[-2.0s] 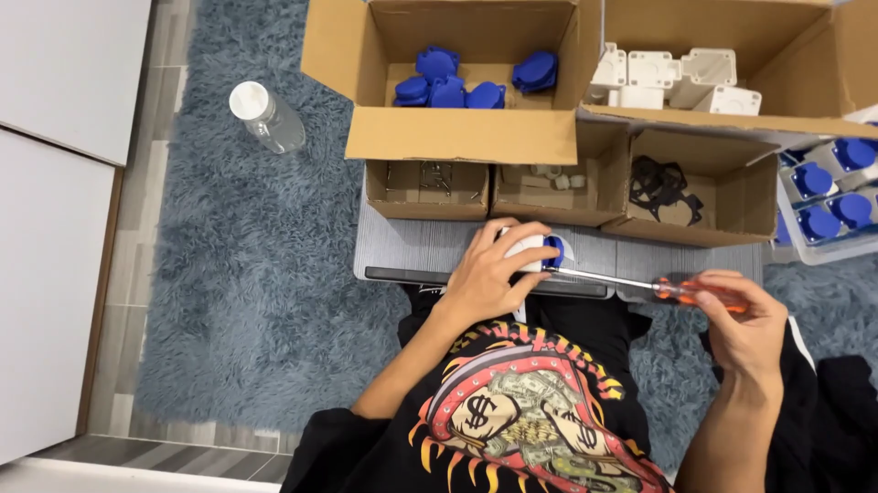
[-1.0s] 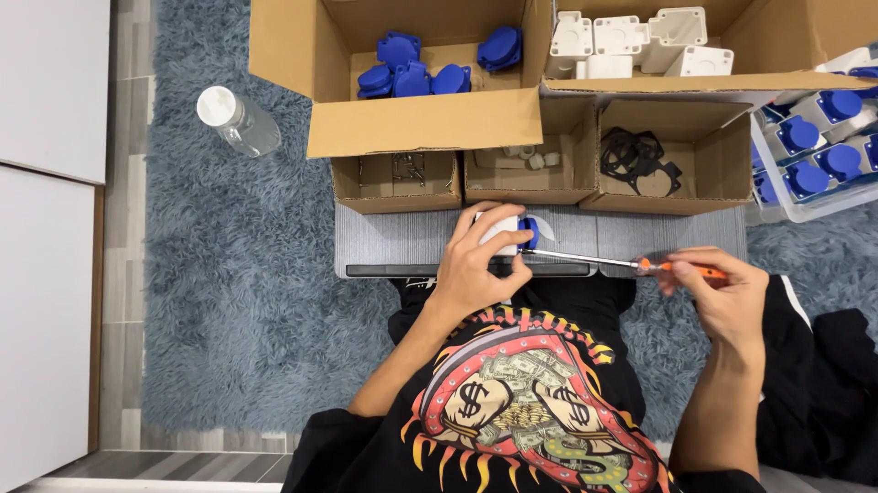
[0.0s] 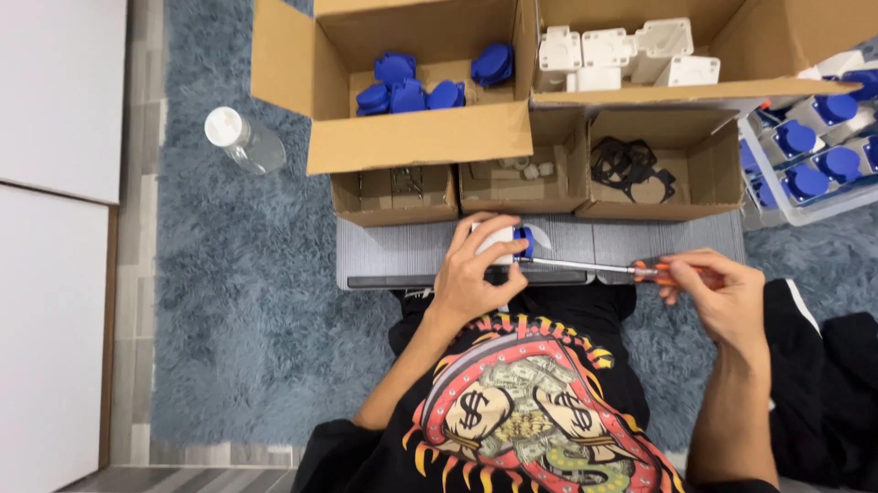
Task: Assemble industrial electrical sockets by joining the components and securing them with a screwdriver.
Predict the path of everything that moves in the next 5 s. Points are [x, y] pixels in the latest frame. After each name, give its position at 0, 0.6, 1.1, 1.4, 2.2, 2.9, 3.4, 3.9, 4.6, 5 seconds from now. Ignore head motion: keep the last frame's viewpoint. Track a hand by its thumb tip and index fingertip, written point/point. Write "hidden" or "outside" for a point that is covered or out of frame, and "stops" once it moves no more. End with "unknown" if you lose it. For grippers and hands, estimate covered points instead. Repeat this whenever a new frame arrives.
orange-handled screwdriver: [624, 270] [624, 271] [627, 268] [639, 268] [666, 255] [654, 266] [641, 270] [632, 271] stops
left hand: [515, 261]/[525, 247] [513, 260]/[525, 245] [518, 258]/[526, 244] [521, 256]/[522, 243] [463, 230]/[450, 226] [525, 269]/[515, 240] [524, 267]/[523, 247] stops
right hand: [671, 265]/[664, 263] [672, 269]/[671, 265] [672, 272]/[670, 258] [690, 279]/[689, 265] [729, 276]/[732, 251] [726, 274]/[727, 262] [708, 275]/[708, 264] [692, 266]/[683, 266] [687, 258]/[665, 271] [677, 286]/[681, 262]

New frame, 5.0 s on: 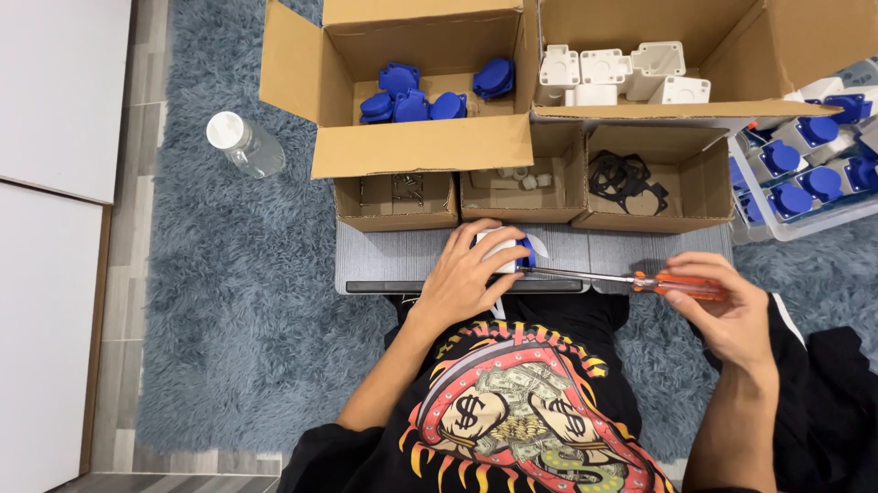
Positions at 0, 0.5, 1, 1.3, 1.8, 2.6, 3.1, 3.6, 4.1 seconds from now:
right hand: [669, 296]/[673, 273] [668, 301]/[677, 277] [664, 296]/[673, 281] [669, 270]/[649, 275] [658, 300]/[666, 268] [666, 269]/[655, 273] [672, 267]/[657, 270] [663, 292]/[669, 280] [668, 290]/[670, 280]

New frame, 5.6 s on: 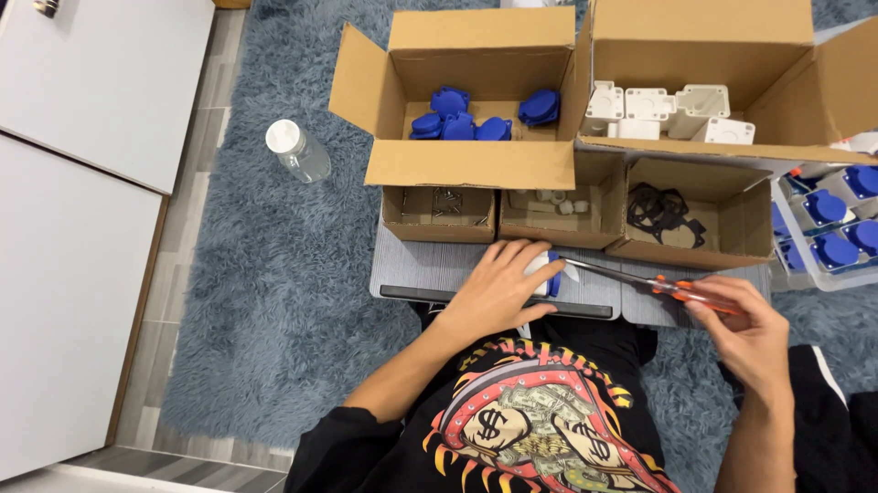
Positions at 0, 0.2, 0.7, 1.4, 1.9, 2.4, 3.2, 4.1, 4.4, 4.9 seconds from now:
orange-handled screwdriver: [653, 283] [639, 283] [642, 283] [635, 273] [635, 273] [635, 273] [635, 273] [632, 277] [647, 282] [631, 308]
blue lidded socket with black core: [554, 274] [555, 277] [547, 274] [540, 274] [549, 294] [490, 258] [525, 277] [523, 285] stops
white socket housing: [532, 273] [537, 276] [533, 273] [531, 270] [545, 260] stops
left hand: [553, 309]/[559, 264] [554, 305]/[563, 270] [557, 302]/[565, 257] [555, 300]/[559, 265] [565, 328]/[562, 288] [507, 285]/[484, 249] [512, 284]/[538, 265] [519, 287]/[537, 280] [513, 279]/[532, 274] [499, 256]/[525, 260]
right hand: [691, 307]/[698, 288] [672, 307]/[675, 287] [672, 305]/[672, 288] [601, 297]/[600, 291] [575, 283]/[572, 268] [666, 260]/[659, 254] [578, 284]/[578, 272] [600, 271]/[598, 269] [627, 273]/[622, 270] [603, 303]/[584, 293]

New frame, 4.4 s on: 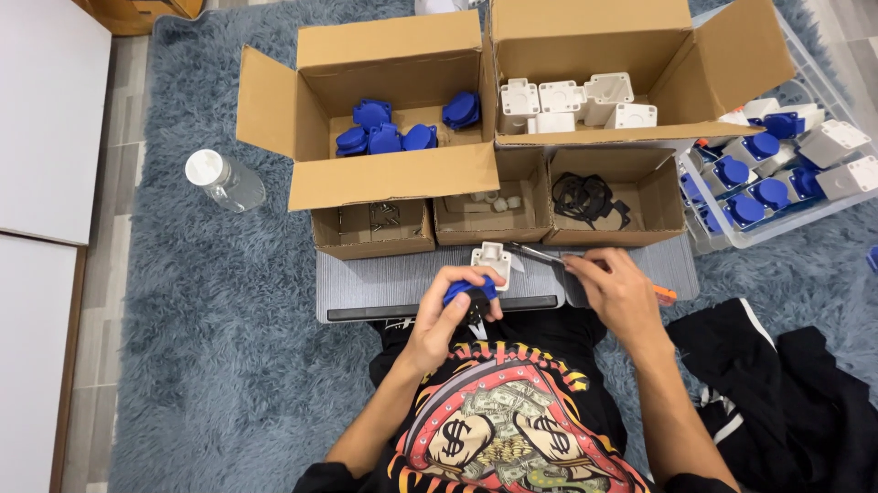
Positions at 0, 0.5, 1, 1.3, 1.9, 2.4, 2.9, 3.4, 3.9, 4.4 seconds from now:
orange-handled screwdriver: [593, 273] [578, 305] [572, 304] [567, 304] [560, 311] [557, 315] [555, 309] [548, 312] [571, 313] [549, 310]
blue lidded socket with black core: [471, 296] [470, 294] [465, 299] [461, 300] [451, 297] [434, 294] [449, 297] [450, 298] [421, 288] [439, 293]
left hand: [462, 294]/[481, 286] [446, 272]/[473, 272] [459, 274]/[478, 279] [451, 273]/[476, 282] [446, 277]/[467, 278] [413, 270]/[442, 278] [441, 271]/[465, 280] [437, 272]/[466, 277] [402, 263]/[430, 266] [430, 269]/[453, 271]
right hand: [574, 266]/[569, 264] [553, 303]/[534, 297] [550, 302]/[527, 301] [549, 301]/[519, 303] [536, 309]/[515, 296] [530, 315]/[521, 307] [521, 304]/[520, 301] [507, 310]/[511, 309] [536, 308]/[538, 305] [514, 309]/[517, 304]

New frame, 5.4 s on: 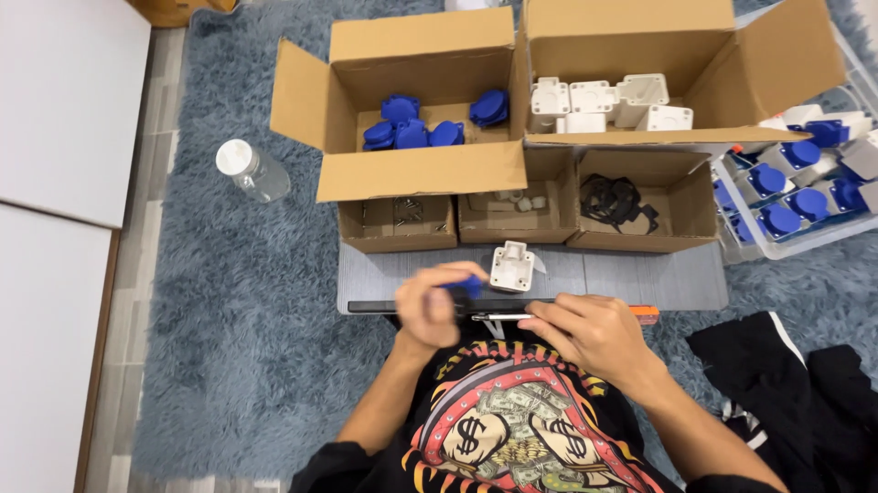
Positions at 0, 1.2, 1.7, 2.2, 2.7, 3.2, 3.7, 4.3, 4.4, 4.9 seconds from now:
orange-handled screwdriver: [565, 316] [626, 264] stops
blue lidded socket with black core: [458, 292] [484, 282] [478, 275] [520, 296] [521, 307] [528, 306] [520, 288] [528, 278] stops
left hand: [438, 288]/[474, 276] [495, 308]/[491, 261] [454, 274]/[493, 248] [505, 289]/[533, 264] [495, 278]/[530, 279] [496, 283]/[527, 274] [509, 288]/[527, 269] [547, 299]/[531, 255] [545, 299]/[534, 258] [529, 294]/[517, 247]
right hand: [528, 317]/[532, 312] [591, 260]/[591, 254] [586, 266]/[585, 261] [510, 312]/[525, 271] [578, 271]/[550, 276] [522, 333]/[536, 279] [521, 316]/[533, 270] [550, 301]/[552, 247] [551, 291]/[549, 255] [553, 301]/[556, 247]

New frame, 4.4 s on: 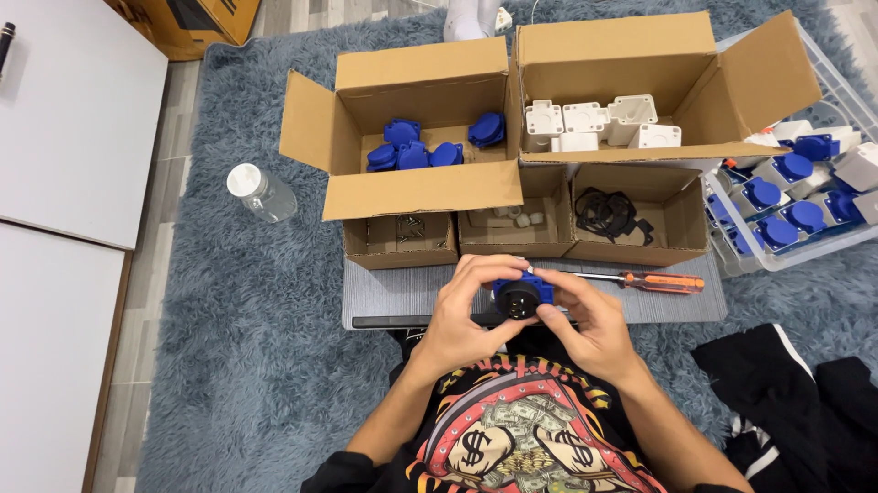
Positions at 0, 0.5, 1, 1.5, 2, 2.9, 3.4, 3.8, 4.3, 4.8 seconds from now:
blue lidded socket with black core: [521, 296] [519, 290] [525, 292] [527, 295] [524, 294] [521, 294] [521, 295] [514, 294] [499, 300] [465, 276]
left hand: [536, 315]/[523, 275] [520, 310]/[508, 264] [523, 319]/[508, 262] [522, 316]/[515, 280] [522, 318]/[514, 277] [525, 328]/[505, 265] [526, 323]/[512, 269] [517, 317]/[506, 269] [514, 322]/[502, 270] [477, 300]/[449, 260]
right hand: [544, 307]/[541, 272] [545, 317]/[547, 264] [546, 310]/[548, 271] [549, 308]/[545, 271] [547, 314]/[545, 264] [546, 308]/[546, 271] [548, 306]/[545, 278] [541, 315]/[540, 274] [545, 308]/[538, 280] [524, 296]/[524, 279]

